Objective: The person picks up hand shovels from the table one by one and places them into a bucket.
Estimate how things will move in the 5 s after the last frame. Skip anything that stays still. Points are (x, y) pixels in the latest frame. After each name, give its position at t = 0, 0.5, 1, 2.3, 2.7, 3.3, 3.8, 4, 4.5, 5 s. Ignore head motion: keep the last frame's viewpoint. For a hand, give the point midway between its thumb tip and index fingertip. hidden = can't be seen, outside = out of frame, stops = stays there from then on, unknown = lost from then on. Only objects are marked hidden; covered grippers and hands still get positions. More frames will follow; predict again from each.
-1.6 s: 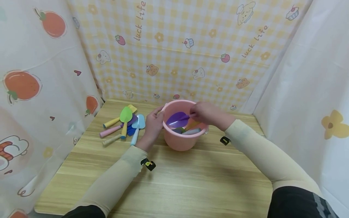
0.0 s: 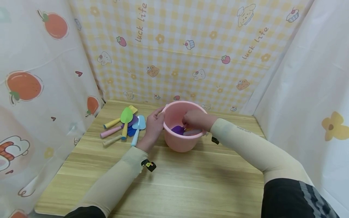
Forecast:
right hand: (183, 126) (183, 127) (182, 121) (204, 109) stops

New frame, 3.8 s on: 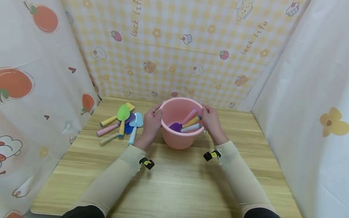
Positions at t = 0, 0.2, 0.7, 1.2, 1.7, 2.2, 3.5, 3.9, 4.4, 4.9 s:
left hand: (160, 105) (160, 105) (160, 105) (161, 105) (161, 105) (147, 104) (120, 129) (119, 130) (117, 128) (116, 124)

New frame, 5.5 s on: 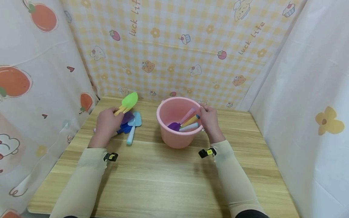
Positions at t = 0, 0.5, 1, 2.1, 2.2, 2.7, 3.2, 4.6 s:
green shovel with yellow handle: (124, 107) (135, 100) (150, 102) (166, 106) (166, 106) (169, 105) (175, 108) (179, 115)
left hand: (118, 111) (127, 105) (139, 106) (158, 108) (159, 108) (163, 108) (168, 109) (175, 114)

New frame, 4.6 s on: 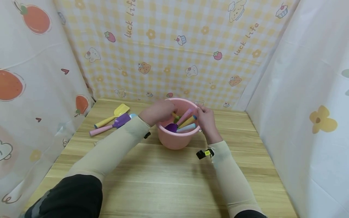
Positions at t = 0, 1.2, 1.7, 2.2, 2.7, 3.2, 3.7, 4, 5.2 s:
left hand: (172, 115) (168, 116) (168, 117) (168, 107) (142, 104) (132, 113) (129, 123) (129, 128) (127, 136)

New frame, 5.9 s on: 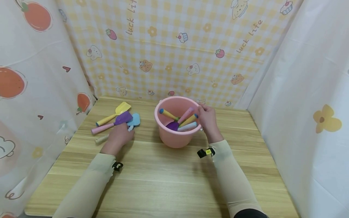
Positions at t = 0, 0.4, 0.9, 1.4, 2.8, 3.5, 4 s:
light blue shovel: (132, 127) (134, 125) (138, 121) (136, 114) (141, 105) (152, 101) (158, 98)
left hand: (128, 132) (131, 130) (134, 122) (131, 118) (134, 109) (144, 104) (150, 101)

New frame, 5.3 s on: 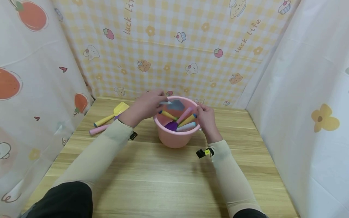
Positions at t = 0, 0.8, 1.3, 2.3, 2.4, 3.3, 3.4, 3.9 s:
light blue shovel: (168, 104) (172, 107) (174, 110) (175, 114) stops
left hand: (164, 105) (170, 108) (171, 111) (172, 114) stops

